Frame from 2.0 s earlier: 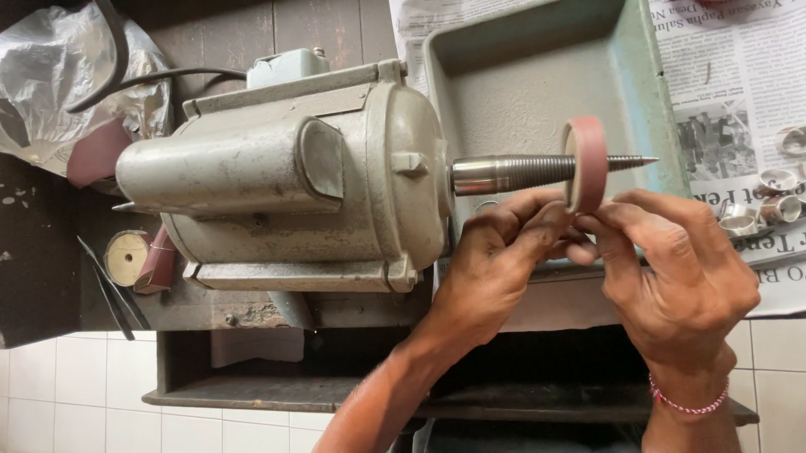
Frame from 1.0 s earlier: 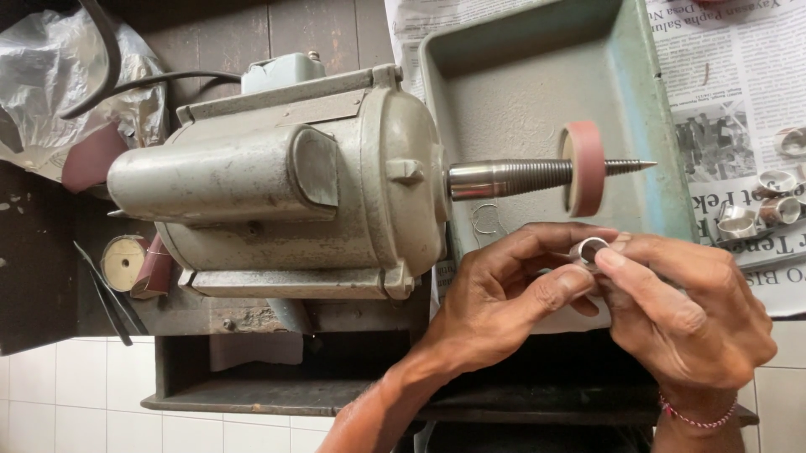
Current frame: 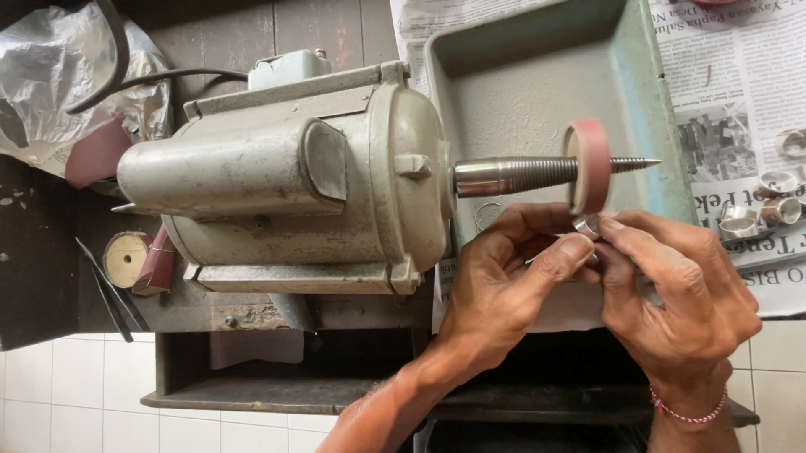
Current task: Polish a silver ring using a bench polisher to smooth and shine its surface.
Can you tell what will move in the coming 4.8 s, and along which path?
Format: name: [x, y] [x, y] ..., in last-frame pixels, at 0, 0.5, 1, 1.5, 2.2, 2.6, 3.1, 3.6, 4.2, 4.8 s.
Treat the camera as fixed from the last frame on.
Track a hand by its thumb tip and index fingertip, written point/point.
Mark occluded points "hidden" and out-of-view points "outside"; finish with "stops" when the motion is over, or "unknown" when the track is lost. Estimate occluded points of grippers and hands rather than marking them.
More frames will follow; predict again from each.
left hand: [580, 244]/[582, 219] [579, 229]/[586, 215] [578, 222]/[585, 215] [583, 239]/[581, 215] [576, 225]/[589, 211] [578, 224]/[593, 211] [578, 238]/[581, 214] [571, 232]/[583, 212] [569, 224]/[582, 213] [574, 240]/[582, 217]
right hand: [608, 231]/[613, 228] [602, 222]/[613, 218] [598, 213]/[611, 217] [612, 224]/[609, 224] [599, 220]/[614, 218] [594, 217]/[610, 215] [601, 228]/[607, 224] [601, 218]/[611, 219] [590, 227]/[611, 219] [596, 232]/[610, 222]

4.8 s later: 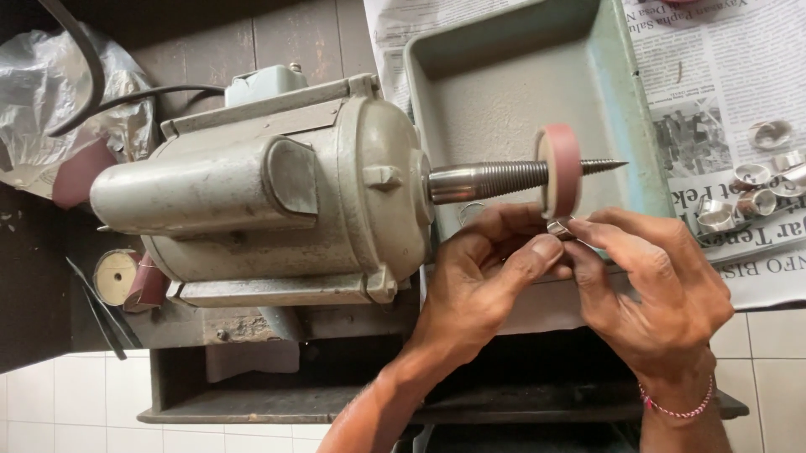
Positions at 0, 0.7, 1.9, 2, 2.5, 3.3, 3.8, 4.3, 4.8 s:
polished silver ring: [560, 229] [557, 231] [566, 252] [563, 250] [559, 242] [559, 242] [557, 235] [552, 229] [550, 239]
left hand: [549, 244]/[558, 220] [541, 236]/[557, 215] [558, 275]/[563, 243] [555, 270]/[558, 242] [551, 257]/[558, 238] [550, 255]/[555, 234] [541, 239]/[553, 216] [538, 228]/[551, 209] [550, 255]/[549, 232]
right hand: [571, 235]/[584, 224] [565, 227]/[584, 221] [579, 258]/[588, 255] [582, 257]/[583, 251] [575, 253]/[576, 241] [571, 256]/[578, 238] [574, 231]/[579, 228] [563, 224]/[580, 226] [566, 241]/[558, 234]

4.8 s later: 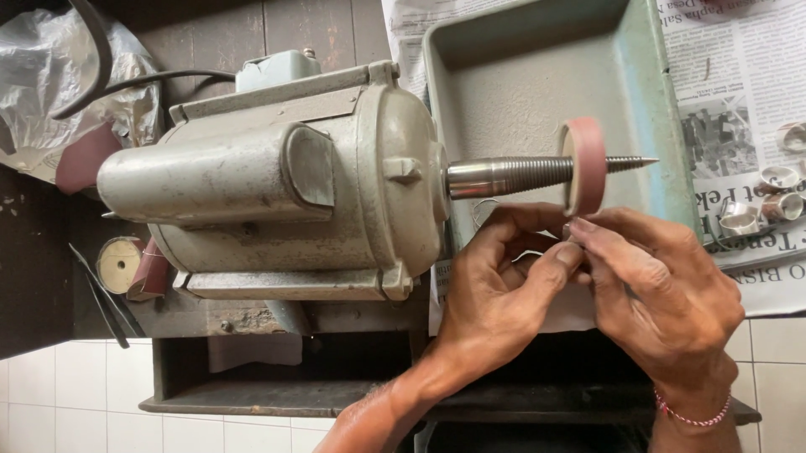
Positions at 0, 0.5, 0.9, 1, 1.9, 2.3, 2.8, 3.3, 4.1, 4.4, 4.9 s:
polished silver ring: [572, 232] [581, 240] [589, 235] [589, 234] [584, 221] [582, 222] [584, 221] [584, 219] [582, 229] [585, 227] [584, 223]
left hand: [572, 248]/[570, 225] [583, 262]/[579, 226] [575, 252]/[583, 224] [575, 251]/[583, 223] [567, 218]/[584, 201] [572, 227]/[576, 201] [574, 230]/[584, 209] [571, 219]/[590, 201] [577, 237]/[583, 214] [578, 232]/[588, 214] [575, 225]/[593, 212]
right hand: [588, 234]/[580, 226] [605, 246]/[605, 234] [601, 245]/[609, 234] [603, 246]/[610, 233] [592, 213]/[613, 216] [596, 209]/[608, 210] [602, 217]/[611, 213] [594, 209]/[610, 215] [614, 224]/[612, 221] [611, 217]/[615, 214] [606, 209]/[615, 214]

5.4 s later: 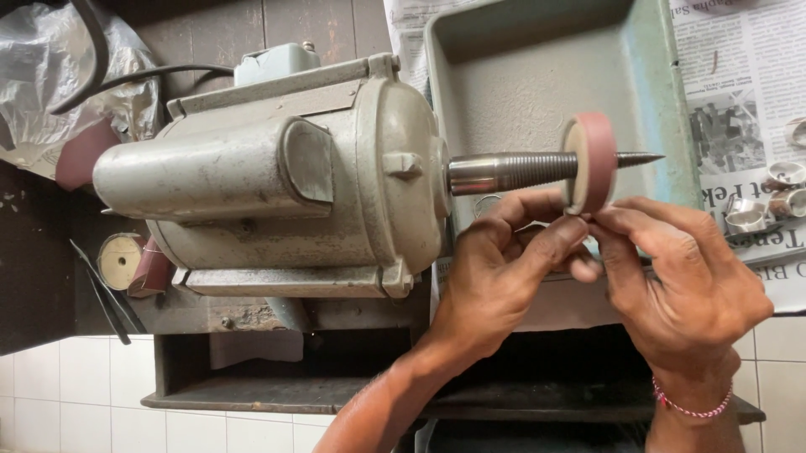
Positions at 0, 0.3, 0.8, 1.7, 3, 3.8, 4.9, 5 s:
left hand: [577, 221]/[585, 204] [579, 232]/[585, 213] [576, 221]/[595, 207] [579, 233]/[597, 216] [588, 244]/[590, 220] [588, 251]/[589, 220] [577, 229]/[590, 218] [575, 227]/[594, 216]
right hand: [609, 212]/[616, 214] [609, 219]/[617, 212] [610, 207]/[618, 212] [618, 214]/[622, 210] [618, 224]/[622, 224] [621, 243]/[617, 235] [607, 219]/[615, 215] [607, 218]/[614, 214]

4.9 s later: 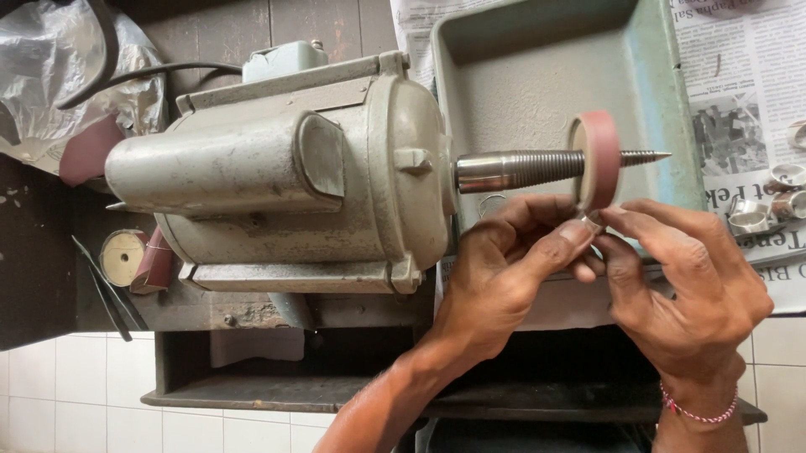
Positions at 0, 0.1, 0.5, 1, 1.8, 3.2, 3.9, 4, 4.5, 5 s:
left hand: [582, 226]/[594, 217] [581, 225]/[598, 215] [580, 218]/[599, 208] [590, 230]/[583, 201] [584, 223]/[599, 210] [584, 220]/[601, 210] [575, 207]/[601, 197] [573, 206]/[599, 199] [572, 211]/[599, 209] [571, 202]/[595, 213]
right hand: [611, 218]/[619, 214] [612, 217]/[618, 213] [606, 213]/[622, 214] [621, 216]/[621, 213] [615, 213]/[624, 212] [612, 213]/[622, 209] [597, 204]/[617, 204] [593, 206]/[616, 206] [591, 210]/[621, 206] [589, 204]/[614, 203]

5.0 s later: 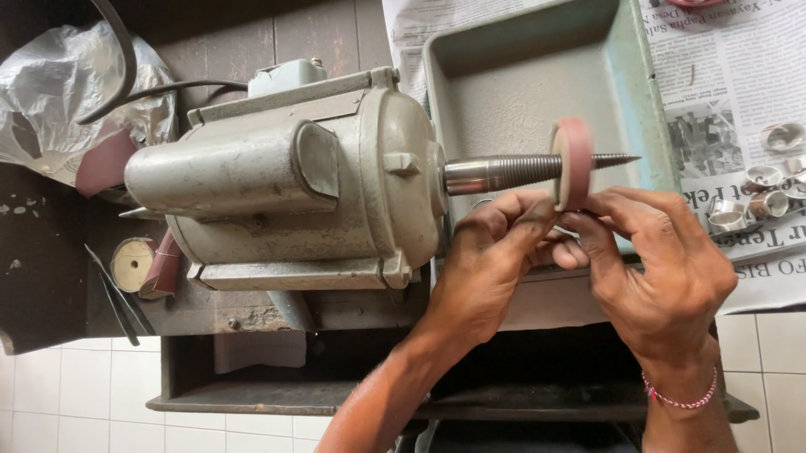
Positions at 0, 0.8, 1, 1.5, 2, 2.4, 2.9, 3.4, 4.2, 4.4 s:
polished silver ring: [560, 216] [587, 215] [591, 212] outside outside hidden hidden hidden hidden hidden
tarnished silver ring: [769, 204] [769, 204] [769, 204] [769, 204] [769, 204] [769, 204] [734, 225] [691, 250] [628, 250] [620, 247]
left hand: [553, 202]/[577, 212] [583, 232]/[589, 213] [578, 238]/[581, 206] [630, 295]/[644, 282] [635, 300]/[649, 290] [632, 296]/[644, 285] [643, 296]/[654, 289] [615, 273]/[621, 248] [626, 268]/[621, 250] [617, 259]/[615, 255]
right hand: [571, 204]/[593, 203] [599, 223]/[599, 220] [596, 227]/[605, 220] outside outside outside/[764, 16] [735, 205]/[745, 201] [688, 281]/[708, 275] [643, 260]/[668, 250] [631, 248]/[648, 250]

